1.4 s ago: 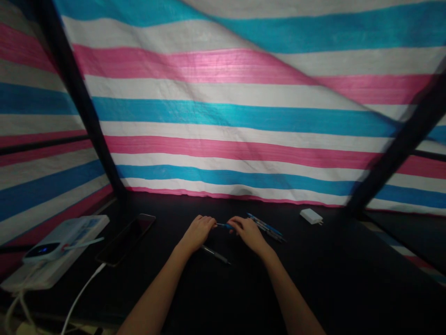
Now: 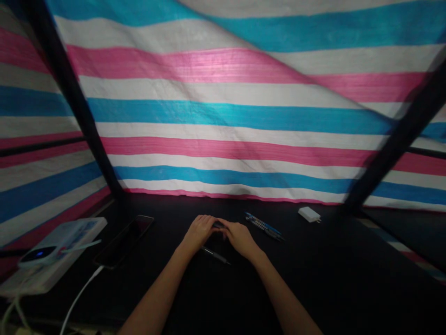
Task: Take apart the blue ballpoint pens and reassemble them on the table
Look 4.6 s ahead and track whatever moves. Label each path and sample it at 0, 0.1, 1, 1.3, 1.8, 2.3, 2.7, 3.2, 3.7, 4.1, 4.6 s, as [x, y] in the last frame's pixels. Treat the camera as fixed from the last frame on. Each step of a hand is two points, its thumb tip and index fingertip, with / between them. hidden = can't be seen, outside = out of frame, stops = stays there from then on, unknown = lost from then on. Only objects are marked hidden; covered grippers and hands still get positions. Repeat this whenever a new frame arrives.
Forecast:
blue ballpoint pen: [220, 226] [229, 223] [257, 226] [259, 224] [259, 224] [261, 224] stops
dark ballpoint pen with clear barrel: [215, 255] [215, 255] [214, 251] [214, 252] [213, 251] [220, 228] stops
left hand: [217, 228]/[218, 220] [214, 224]/[212, 213] [215, 249]/[212, 241] [215, 248]/[213, 239] [208, 255]/[211, 242] [213, 226]/[212, 227] stops
right hand: [224, 229]/[217, 223] [232, 225]/[224, 221] [238, 215]/[241, 223] [238, 216]/[240, 221] [238, 217]/[241, 217] [247, 218]/[244, 209] [222, 228]/[222, 239] [221, 226]/[220, 231] [222, 227]/[219, 222] [224, 226]/[221, 223] [223, 231]/[223, 226]

